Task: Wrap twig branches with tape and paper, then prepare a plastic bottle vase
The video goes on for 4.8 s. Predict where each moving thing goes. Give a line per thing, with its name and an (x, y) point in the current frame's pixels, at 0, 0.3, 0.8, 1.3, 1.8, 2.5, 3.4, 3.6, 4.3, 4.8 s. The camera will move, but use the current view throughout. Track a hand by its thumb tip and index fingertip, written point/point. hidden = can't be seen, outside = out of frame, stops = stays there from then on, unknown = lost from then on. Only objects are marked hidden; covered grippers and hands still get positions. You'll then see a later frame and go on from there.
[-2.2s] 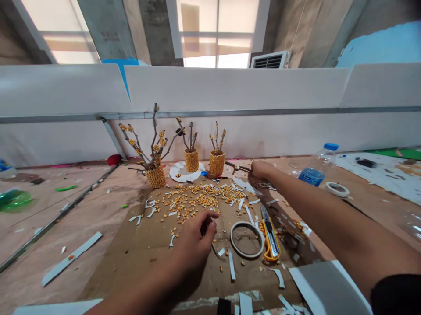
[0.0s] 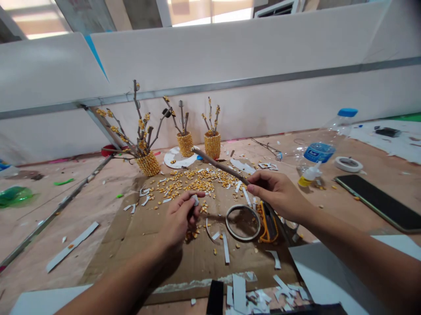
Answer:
long curved bare twig: (227, 170) (230, 161) (223, 216) (232, 222) (208, 190) (215, 205) (200, 175) (199, 166) (220, 192) (232, 195)
thin white tape roll: (243, 223) (243, 223) (243, 223) (243, 223) (243, 223) (243, 223) (243, 223) (243, 223) (239, 222) (231, 221)
small white paper scrap: (195, 200) (172, 197) (145, 192) (147, 186) stops
left hand: (200, 196)/(204, 196) (165, 168)/(170, 176) (149, 188)/(143, 189) (224, 237)/(227, 227) (206, 202)/(209, 203) (213, 214)/(217, 215) (194, 198)/(194, 183) (218, 222)/(225, 221) (231, 229)/(233, 233) (222, 210)/(225, 218)
right hand: (245, 187)/(246, 188) (248, 180)/(246, 179) (251, 200)/(247, 205) (247, 202)/(244, 212) (255, 172)/(255, 178) (246, 184)/(248, 165) (252, 178)/(252, 182) (250, 177)/(252, 180) (250, 188)/(251, 192) (241, 212)/(234, 214)

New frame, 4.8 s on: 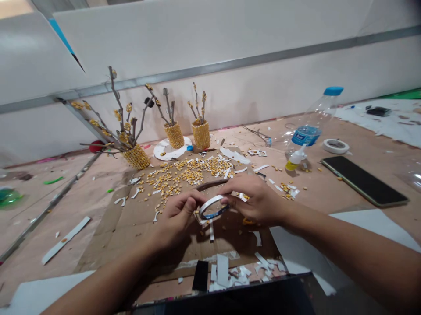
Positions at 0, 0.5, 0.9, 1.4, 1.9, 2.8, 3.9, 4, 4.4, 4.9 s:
thin white tape roll: (214, 208) (221, 213) (226, 219) (225, 223) (229, 223) (233, 248) (236, 246) (236, 243) (234, 237) (237, 241)
left hand: (200, 199)/(207, 206) (208, 209)/(209, 211) (207, 217)/(212, 220) (207, 211)/(215, 208) (207, 213)/(208, 212) (215, 234)/(210, 244) (221, 238)/(213, 244) (221, 237)/(213, 242) (220, 237)/(210, 236) (223, 241)/(213, 245)
right hand: (220, 200)/(215, 202) (219, 197)/(213, 201) (215, 201)/(213, 206) (217, 203)/(212, 211) (218, 199)/(219, 208) (210, 222)/(215, 235) (209, 229)/(212, 240) (210, 229)/(212, 240) (209, 225)/(211, 236) (210, 231)/(211, 242)

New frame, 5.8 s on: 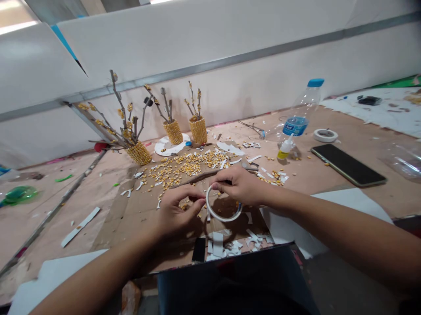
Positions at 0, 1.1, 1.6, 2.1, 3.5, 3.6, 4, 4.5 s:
long curved bare twig: (207, 174) (189, 185) (186, 169) (157, 173) (203, 224) (203, 224) (202, 220) (201, 220)
thin white tape roll: (224, 202) (216, 187) (217, 164) (224, 155) (218, 175) stops
left hand: (204, 200)/(205, 201) (179, 187)/(179, 177) (166, 171)/(168, 163) (124, 132)/(135, 130) (203, 172)/(204, 174) (203, 173)/(204, 173) (202, 170)/(206, 172) (201, 169)/(205, 171)
right hand: (211, 187)/(215, 196) (209, 180)/(209, 182) (218, 163)/(214, 163) (227, 157)/(221, 157) (216, 178)/(217, 177) stops

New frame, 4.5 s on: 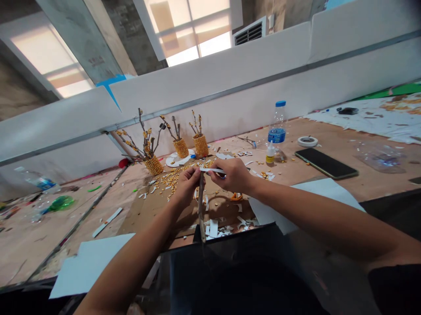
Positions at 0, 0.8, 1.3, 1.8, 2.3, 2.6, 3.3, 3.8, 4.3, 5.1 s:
long curved bare twig: (201, 208) (201, 210) (200, 226) (200, 224) (190, 227) (193, 226) (191, 226) (192, 222) (191, 220) (186, 220)
thin white tape roll: (212, 171) (213, 174) (215, 176) (215, 175) (213, 177) (214, 175) (215, 178) (216, 181) (214, 180) (216, 174)
left hand: (200, 169)/(204, 172) (200, 170)/(204, 168) (202, 169)/(206, 172) (211, 181)/(208, 176) (209, 178)/(207, 178) (206, 175)/(206, 175) (209, 176)/(205, 173) stops

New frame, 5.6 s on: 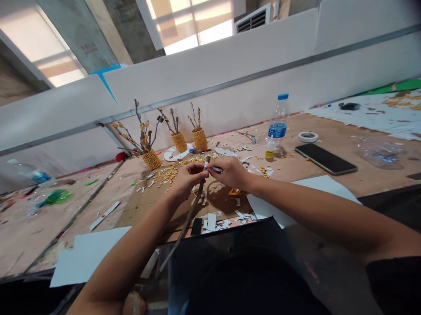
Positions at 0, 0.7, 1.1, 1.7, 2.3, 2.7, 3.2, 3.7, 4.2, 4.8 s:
long curved bare twig: (188, 219) (192, 210) (205, 215) (210, 217) (218, 223) (211, 217) (207, 218) (185, 219) (177, 220) (164, 217)
left hand: (210, 173)/(206, 168) (206, 168)/(205, 168) (207, 169)/(203, 170) (210, 171)/(205, 171) (203, 165)/(205, 164) (197, 161)/(201, 164) (202, 164)/(204, 169) (204, 167)/(207, 167) (204, 168)/(208, 168) (207, 167)/(207, 174)
right hand: (209, 169)/(206, 172) (208, 171)/(204, 173) (205, 168)/(209, 171) (207, 169)/(216, 178) (204, 170)/(214, 181) (212, 172)/(217, 176) (208, 164)/(208, 166) (207, 172)/(208, 174) (207, 174)/(211, 174) (209, 175)/(211, 175)

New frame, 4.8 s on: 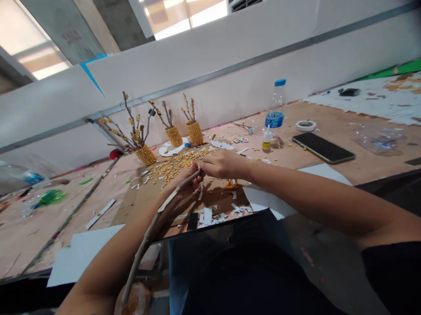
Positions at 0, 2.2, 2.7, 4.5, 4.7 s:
long curved bare twig: (158, 214) (156, 214) (157, 216) (163, 217) (166, 218)

